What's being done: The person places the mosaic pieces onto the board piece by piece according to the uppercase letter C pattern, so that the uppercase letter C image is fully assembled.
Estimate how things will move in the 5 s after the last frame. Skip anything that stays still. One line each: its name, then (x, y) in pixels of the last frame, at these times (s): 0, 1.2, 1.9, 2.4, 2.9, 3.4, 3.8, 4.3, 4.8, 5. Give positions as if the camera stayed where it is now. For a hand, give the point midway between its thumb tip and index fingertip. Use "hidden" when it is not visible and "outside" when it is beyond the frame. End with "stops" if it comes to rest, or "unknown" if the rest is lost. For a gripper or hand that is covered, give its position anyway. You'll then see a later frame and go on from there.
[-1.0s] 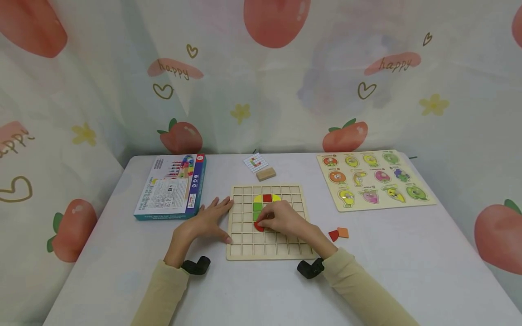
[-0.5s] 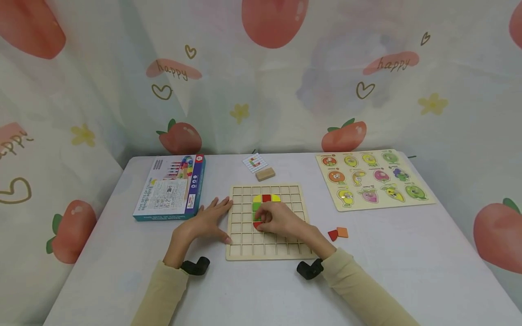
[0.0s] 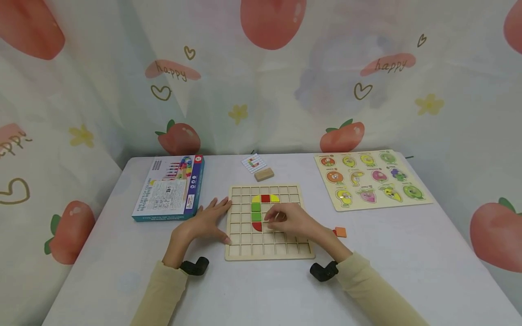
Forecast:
orange square tile: (341, 232) hidden (340, 231) (338, 227) (321, 227) (305, 222) (293, 221) (282, 223) (271, 224) (268, 225)
right hand: (276, 223) (327, 229) (346, 229) (345, 226) (328, 222) (314, 220) (303, 220) (292, 223) (281, 225) (278, 225)

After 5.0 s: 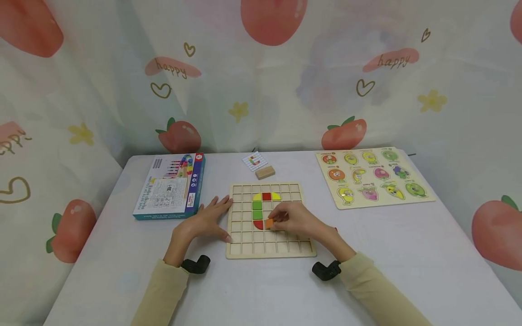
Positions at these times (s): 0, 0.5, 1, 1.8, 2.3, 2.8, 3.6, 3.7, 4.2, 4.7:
red quarter-circle tile: (334, 234) (334, 234) (334, 234) (334, 234) (334, 232) (335, 232) (313, 226) (310, 226) (295, 223) hidden
right hand: (279, 223) (279, 225) (297, 224) (329, 226) (342, 232) (341, 233) (322, 224) (319, 223) (304, 220) unknown

